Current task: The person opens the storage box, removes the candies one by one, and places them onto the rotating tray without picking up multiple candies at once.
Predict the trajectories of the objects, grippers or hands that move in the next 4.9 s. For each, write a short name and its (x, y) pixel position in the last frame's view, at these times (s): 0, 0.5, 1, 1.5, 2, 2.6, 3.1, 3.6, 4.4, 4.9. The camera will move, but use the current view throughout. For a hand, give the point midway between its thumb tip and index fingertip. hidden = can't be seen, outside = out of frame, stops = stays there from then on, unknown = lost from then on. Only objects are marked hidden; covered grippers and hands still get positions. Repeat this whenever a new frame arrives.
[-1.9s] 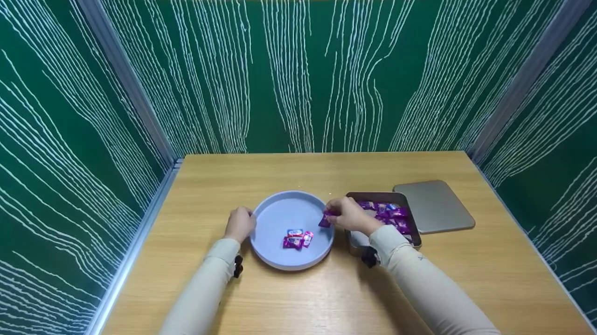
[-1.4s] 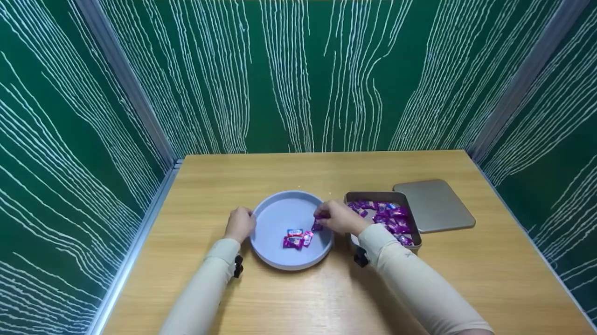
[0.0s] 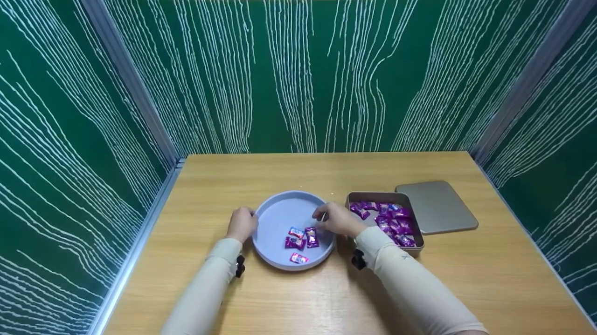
purple wrapped candy: (358, 209) (358, 209) (358, 209) (358, 209) (358, 209) (356, 218) (356, 223) (357, 223) (358, 210) (346, 203)
right hand: (327, 222) (344, 208) (361, 202) (371, 206) (371, 211) (367, 219) (370, 224) (372, 223) (373, 211) (360, 204)

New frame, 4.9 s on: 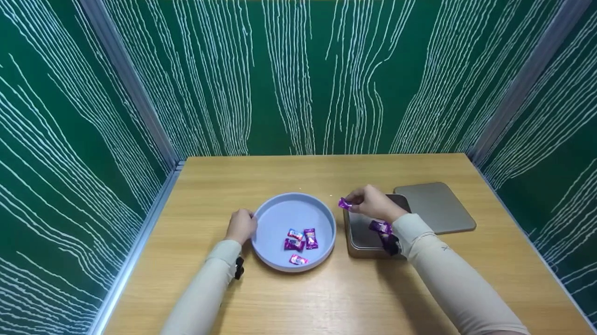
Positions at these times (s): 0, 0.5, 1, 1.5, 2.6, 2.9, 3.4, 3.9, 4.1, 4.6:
purple wrapped candy: (345, 204) (327, 206) (314, 213) (306, 220) (300, 229) stops
right hand: (359, 206) (341, 207) (328, 214) (320, 222) (315, 226) (318, 220) (338, 211) (360, 208) (369, 209) (383, 216)

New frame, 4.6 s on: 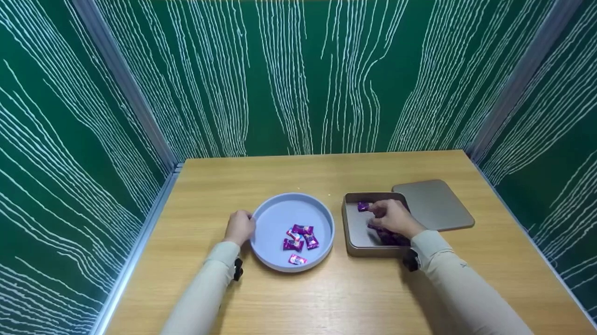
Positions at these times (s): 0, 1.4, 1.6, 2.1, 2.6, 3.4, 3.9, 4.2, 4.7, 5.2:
purple wrapped candy: (376, 225) (370, 226) (371, 224) (369, 212) (356, 208) (323, 216) (311, 226) (308, 229) (306, 233) (308, 233)
right hand: (382, 215) (384, 227) (383, 224) (382, 213) (370, 208) (337, 216) (325, 227) (323, 230) stops

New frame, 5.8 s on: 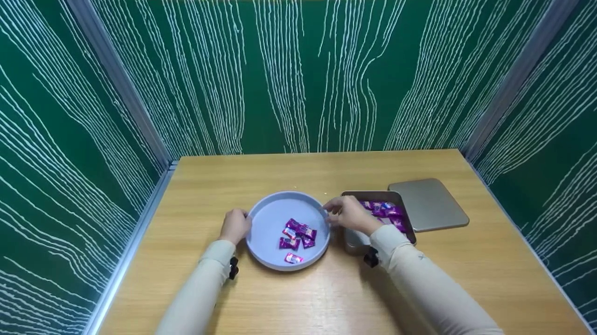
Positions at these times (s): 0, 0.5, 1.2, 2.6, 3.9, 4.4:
purple wrapped candy: (380, 237) (380, 237) (380, 237) (376, 236) (371, 219) (357, 210)
right hand: (337, 213) (360, 215) (383, 231) (387, 236) (381, 219) (366, 210)

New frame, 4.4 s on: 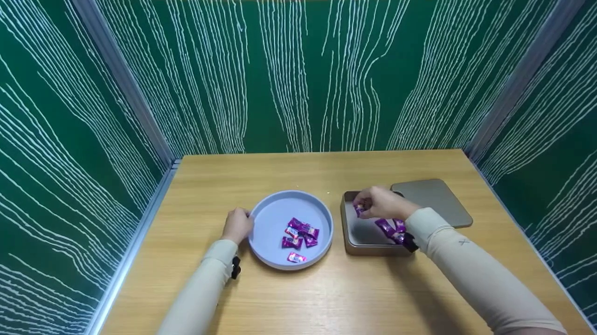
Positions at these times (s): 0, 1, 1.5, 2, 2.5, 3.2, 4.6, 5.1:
purple wrapped candy: (359, 210) (324, 221) (311, 230) (304, 238) (304, 240) (303, 245) stops
right hand: (368, 210) (334, 220) (324, 230) (316, 238) (317, 236) (346, 215) (392, 220) (395, 223)

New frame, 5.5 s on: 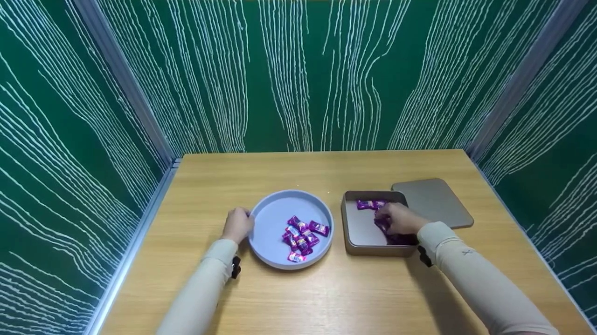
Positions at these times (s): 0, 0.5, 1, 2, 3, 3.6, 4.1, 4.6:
purple wrapped candy: (382, 224) (380, 228) (377, 230) (367, 212) (334, 218) (315, 231) (310, 238) (309, 241)
right hand: (394, 224) (393, 231) (391, 230) (379, 211) (343, 216) (326, 231) (322, 238) (319, 236)

